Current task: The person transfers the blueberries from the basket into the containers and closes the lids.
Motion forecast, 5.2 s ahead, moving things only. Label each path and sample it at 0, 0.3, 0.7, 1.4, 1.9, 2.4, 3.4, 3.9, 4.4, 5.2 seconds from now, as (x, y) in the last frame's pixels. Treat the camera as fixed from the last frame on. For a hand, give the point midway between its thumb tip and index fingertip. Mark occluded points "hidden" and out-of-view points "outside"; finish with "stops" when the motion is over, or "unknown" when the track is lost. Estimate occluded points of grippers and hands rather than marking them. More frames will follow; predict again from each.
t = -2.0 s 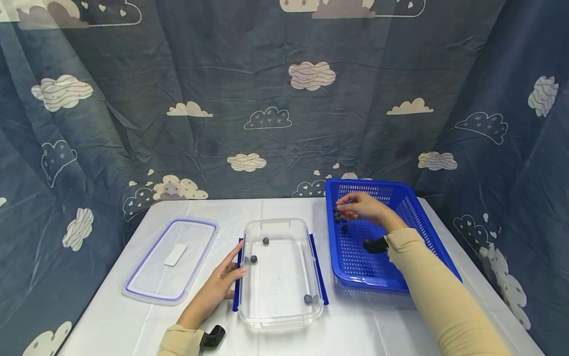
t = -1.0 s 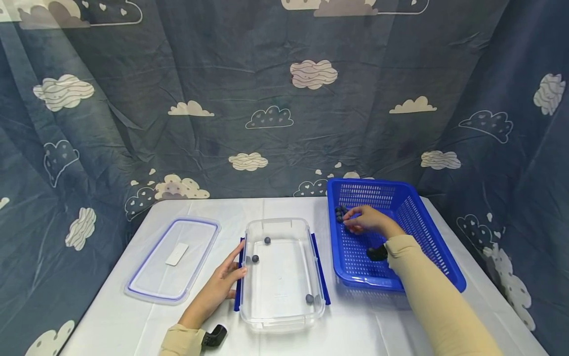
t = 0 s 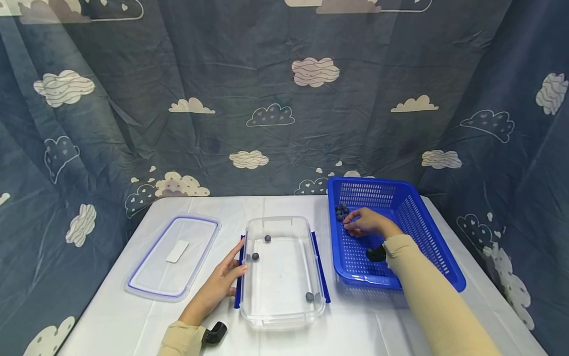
blueberry: (346, 225) (345, 225) (346, 222) (338, 210) (332, 203) (318, 204) (283, 216) (268, 225) (263, 234) (274, 285)
right hand: (352, 226) (352, 225) (352, 222) (344, 210) (337, 204) (324, 206) (292, 217) (278, 225) (273, 234) (275, 235)

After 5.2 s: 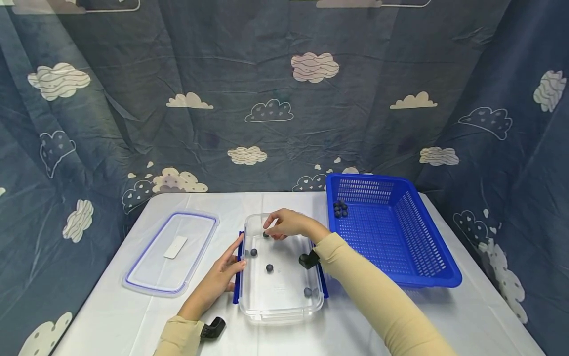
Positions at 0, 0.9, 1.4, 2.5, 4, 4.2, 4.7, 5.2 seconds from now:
right hand: (274, 231) (283, 223) (299, 210) (343, 195) (350, 213) stops

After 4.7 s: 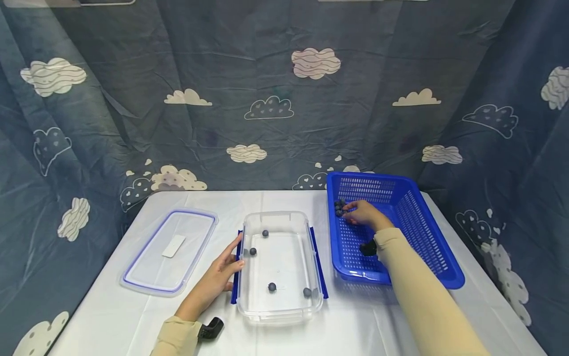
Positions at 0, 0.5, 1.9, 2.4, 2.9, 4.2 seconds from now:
blueberry: (345, 212) (345, 213) (344, 213) (344, 201) (332, 193) (295, 201)
right hand: (351, 214) (352, 214) (352, 215) (351, 202) (339, 194) (301, 202)

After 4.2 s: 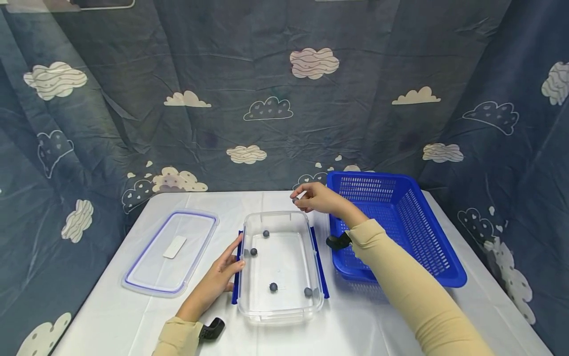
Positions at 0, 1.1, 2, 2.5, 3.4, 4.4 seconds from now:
blueberry: (294, 201) (303, 260) stops
right hand: (301, 201) (278, 215) (286, 212) (290, 209) (314, 196) (347, 199)

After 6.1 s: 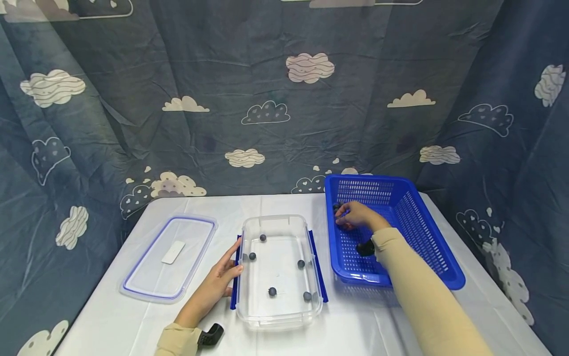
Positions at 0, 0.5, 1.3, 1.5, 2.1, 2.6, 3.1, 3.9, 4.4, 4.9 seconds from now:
blueberry: (338, 220) (340, 215) (337, 208) (336, 206) (333, 198) (321, 195) (304, 199) (277, 216) (265, 232) (256, 241)
right hand: (345, 220) (347, 216) (345, 209) (343, 207) (340, 199) (329, 197) (311, 202) (285, 217) (274, 232) (274, 231)

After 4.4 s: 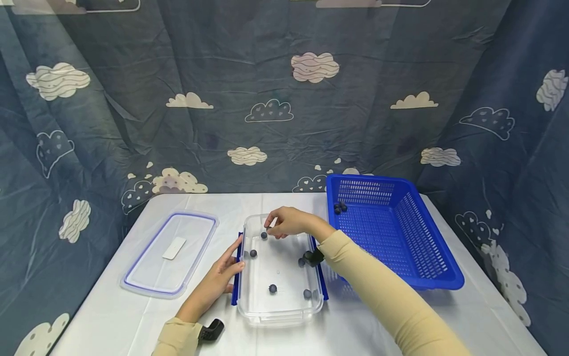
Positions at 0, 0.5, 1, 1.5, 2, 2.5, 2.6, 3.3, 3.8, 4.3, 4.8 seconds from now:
blueberry: (268, 229) (259, 239) stops
right hand: (276, 230) (276, 229) (283, 221) (293, 212) (305, 205) (320, 199) (323, 198) (343, 199) (347, 207) (344, 212) (344, 213)

